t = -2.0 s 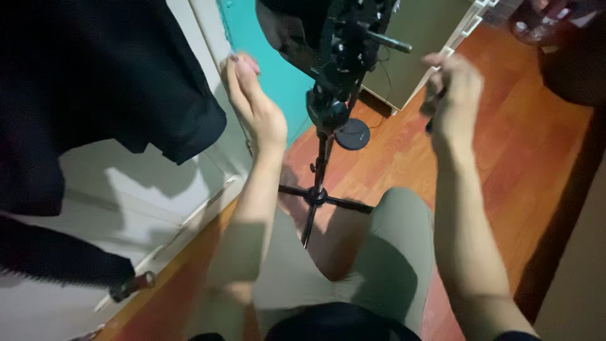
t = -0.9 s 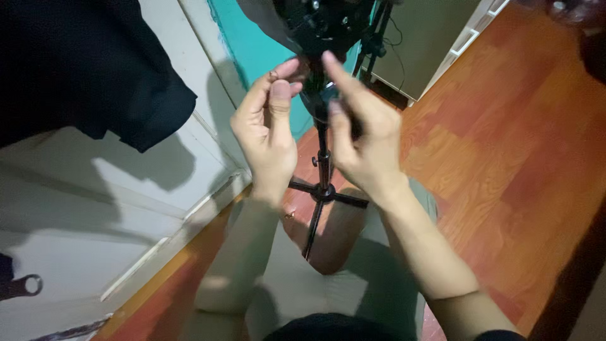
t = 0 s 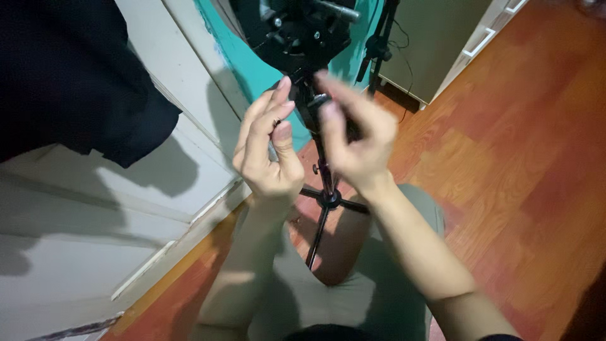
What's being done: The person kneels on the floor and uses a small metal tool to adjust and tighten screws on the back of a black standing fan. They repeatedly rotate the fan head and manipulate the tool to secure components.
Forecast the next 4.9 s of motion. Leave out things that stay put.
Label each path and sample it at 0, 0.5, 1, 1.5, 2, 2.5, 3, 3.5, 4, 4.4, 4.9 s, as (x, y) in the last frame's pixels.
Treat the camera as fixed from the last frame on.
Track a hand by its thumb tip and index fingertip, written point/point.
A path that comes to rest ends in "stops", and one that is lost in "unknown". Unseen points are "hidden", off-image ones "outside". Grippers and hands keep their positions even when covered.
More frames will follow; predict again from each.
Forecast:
black standing fan motor head: (294, 25) (289, 14) (290, 24) (290, 24) (285, 22) (279, 22) (279, 20) (267, 14) (261, 13) (252, 23) (264, 31)
slim metal tweezers: (276, 124) (278, 123) (231, 107) (245, 94) (259, 81) (269, 82) (262, 84) (259, 79) (257, 80) (254, 83) (273, 82)
metal nail clipper: hidden (374, 78) (347, 126) (321, 136) (327, 97) (330, 91) (330, 87) (340, 88) (339, 87) (342, 98) (334, 123)
left hand: (283, 117)/(289, 104) (282, 116)/(285, 103) (239, 110)/(246, 93) (229, 96)/(236, 76) (245, 80)/(254, 73) (255, 83)/(260, 76) (252, 80)/(258, 80) (251, 78)/(252, 79) (247, 77)/(254, 78) (238, 81)/(247, 81) (260, 80)/(270, 78)
right hand: (323, 108)/(326, 66) (342, 53)/(346, 39) (357, 101)/(357, 58) (310, 102)/(311, 109) (297, 91)/(329, 29) (294, 89)/(323, 30) (296, 85)/(326, 26) (295, 87)/(323, 27) (295, 86)/(322, 22) (304, 91)/(321, 30) (325, 89)/(325, 88)

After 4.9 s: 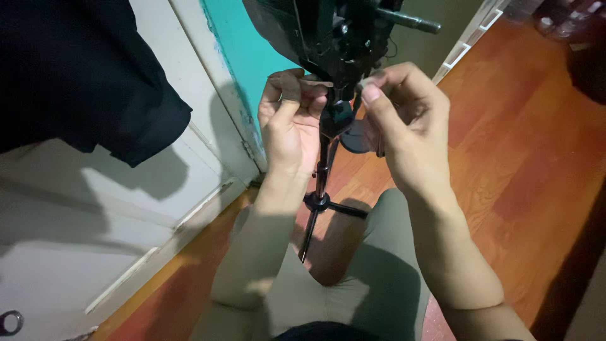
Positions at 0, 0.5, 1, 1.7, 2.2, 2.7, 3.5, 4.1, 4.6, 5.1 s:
black standing fan motor head: (320, 27) (320, 27) (320, 27) (320, 27) (320, 27) (320, 27) (327, 16) (324, 17) (321, 17) (326, 16)
slim metal tweezers: (301, 81) (299, 78) (302, 76) (294, 103) (305, 103) (309, 101) hidden hidden hidden hidden
metal nail clipper: (376, 123) (382, 137) (387, 131) (354, 135) (357, 134) (355, 137) (354, 138) (347, 144) (354, 147) (361, 153)
left hand: (289, 79)/(297, 77) (287, 76)/(295, 74) (289, 75)/(297, 75) (294, 98)/(293, 95) (310, 98)/(307, 95) (309, 102)/(308, 97) (284, 39)/(305, 1) (281, 41)/(316, 12) (278, 40)/(321, 16) (274, 26)/(319, 10)
right hand: (371, 89)/(367, 88) (366, 90)/(363, 97) (360, 85)/(356, 97) (348, 91)/(346, 102) (355, 87)/(346, 100) (361, 89)/(346, 96) (362, 88)/(345, 95) (359, 81)/(349, 102) (361, 81)/(353, 99) (363, 80)/(355, 104)

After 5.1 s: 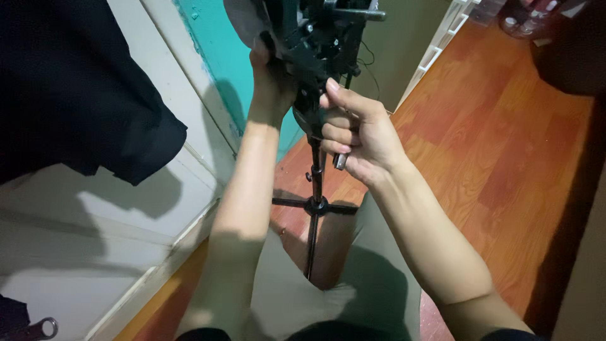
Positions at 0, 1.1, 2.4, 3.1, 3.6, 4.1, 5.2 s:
black standing fan motor head: (297, 28) (294, 28) (297, 23) (289, 11) (287, 8) (288, 14) outside
slim metal tweezers: hidden hidden hidden (251, 77) (250, 51) (257, 58) (223, 58)
metal nail clipper: (341, 147) (354, 85) (361, 76) (362, 85) (355, 83) (359, 84) hidden
left hand: (252, 41)/(292, 24) (255, 62)/(296, 25) (247, 61)/(288, 31) (257, 79)/(271, 73) (241, 52)/(246, 43) (242, 59)/(244, 58) (225, 56)/(238, 58)
right hand: (335, 82)/(330, 103) (312, 86)/(353, 28) (308, 84)/(356, 36) (311, 94)/(358, 37) (305, 81)/(364, 22) (317, 90)/(346, 54) (353, 70)/(366, 60)

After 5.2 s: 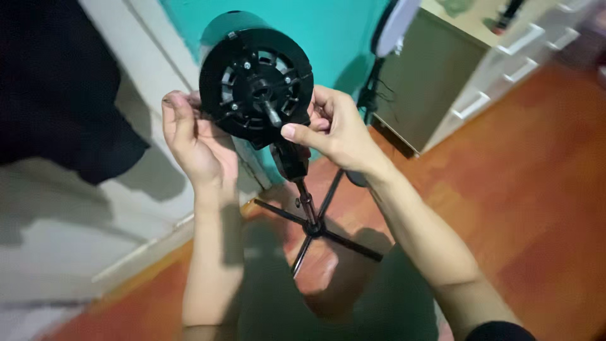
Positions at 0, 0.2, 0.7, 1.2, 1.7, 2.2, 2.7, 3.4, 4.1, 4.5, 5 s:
black standing fan motor head: (254, 76) (260, 74) (265, 80) (270, 83) (274, 84) (262, 76) (219, 83) (210, 92) (172, 113) (172, 113) (186, 90)
slim metal tweezers: (170, 102) (188, 121) (230, 165) (220, 163) (217, 162) (240, 159) (168, 141) (187, 131) (162, 129) (188, 114) (205, 112)
metal nail clipper: hidden hidden hidden (334, 105) (335, 119) (335, 133) (327, 127) (300, 153) (265, 160) (240, 139) (262, 143)
left hand: (173, 100)/(185, 103) (187, 133)/(196, 140) (259, 146)/(237, 165) (253, 146)/(235, 168) (254, 151)/(231, 175) (254, 144)/(233, 157) (217, 126)/(186, 152) (223, 129)/(194, 140) (143, 123)/(158, 112) (171, 114)/(182, 107) (189, 109)/(197, 105)
right hand: (285, 131)/(304, 122) (287, 128)/(305, 118) (288, 127)/(294, 112) (312, 108)/(316, 115) (313, 107)/(315, 115) (312, 106)/(316, 109) (331, 80)/(327, 70) (303, 118)/(300, 115) (267, 156)/(271, 156) (241, 140)/(245, 138) (239, 132)/(246, 114)

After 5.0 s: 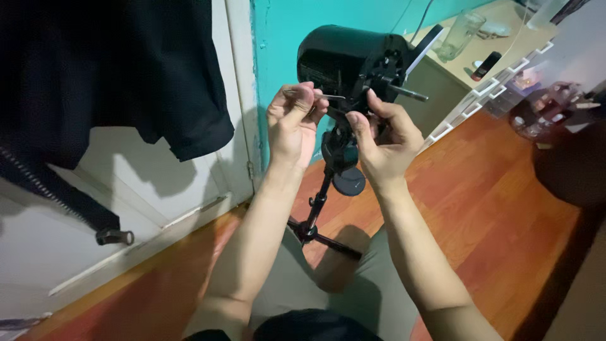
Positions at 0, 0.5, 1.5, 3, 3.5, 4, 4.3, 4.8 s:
black standing fan motor head: (352, 68) (351, 69) (354, 70) (357, 69) (360, 78) stops
slim metal tweezers: (316, 96) (318, 99) (321, 100) (325, 111) stops
metal nail clipper: (377, 123) (377, 127) (372, 130) (367, 129) (379, 127) (371, 155) (377, 158) (371, 155)
left hand: (304, 91)/(307, 89) (307, 92)/(311, 95) (312, 91)/(314, 97) (313, 107)/(327, 108) (305, 106)/(315, 105) (308, 102)/(327, 109) (307, 104)/(321, 103) (312, 109)/(320, 104)
right hand: (354, 113)/(367, 99) (352, 112)/(365, 100) (348, 115)/(363, 84) (346, 118)/(361, 82) (385, 123)/(377, 98) (366, 117)/(357, 130) (367, 119)/(358, 129) (367, 116)/(360, 136)

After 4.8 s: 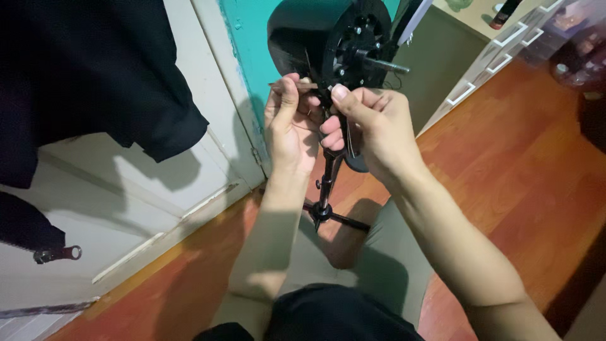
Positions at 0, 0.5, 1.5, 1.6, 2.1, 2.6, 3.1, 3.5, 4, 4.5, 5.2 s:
black standing fan motor head: (329, 42) (329, 42) (320, 39) (320, 39) (322, 36) (324, 35) (315, 33) (317, 37) stops
slim metal tweezers: (294, 85) (292, 93) (286, 92) (284, 94) (277, 102) (277, 107) (286, 115) (278, 104) (272, 81) (280, 75) (288, 79)
left hand: (283, 85)/(292, 78) (286, 93)/(289, 94) (296, 85)/(288, 96) (295, 84)/(286, 95) (299, 80)/(289, 91) (297, 80)/(289, 89) (309, 87)/(298, 93) (301, 84)/(290, 91) (286, 77)/(286, 79) (282, 75)/(269, 65) (287, 72)/(279, 79)
right hand: (340, 88)/(335, 111) (337, 85)/(340, 119) (329, 81)/(369, 26) (328, 82)/(368, 28) (323, 81)/(369, 30) (321, 79)/(379, 32) (327, 78)/(372, 27) (325, 81)/(373, 28) (324, 81)/(371, 25) (319, 81)/(375, 28) (326, 79)/(375, 27)

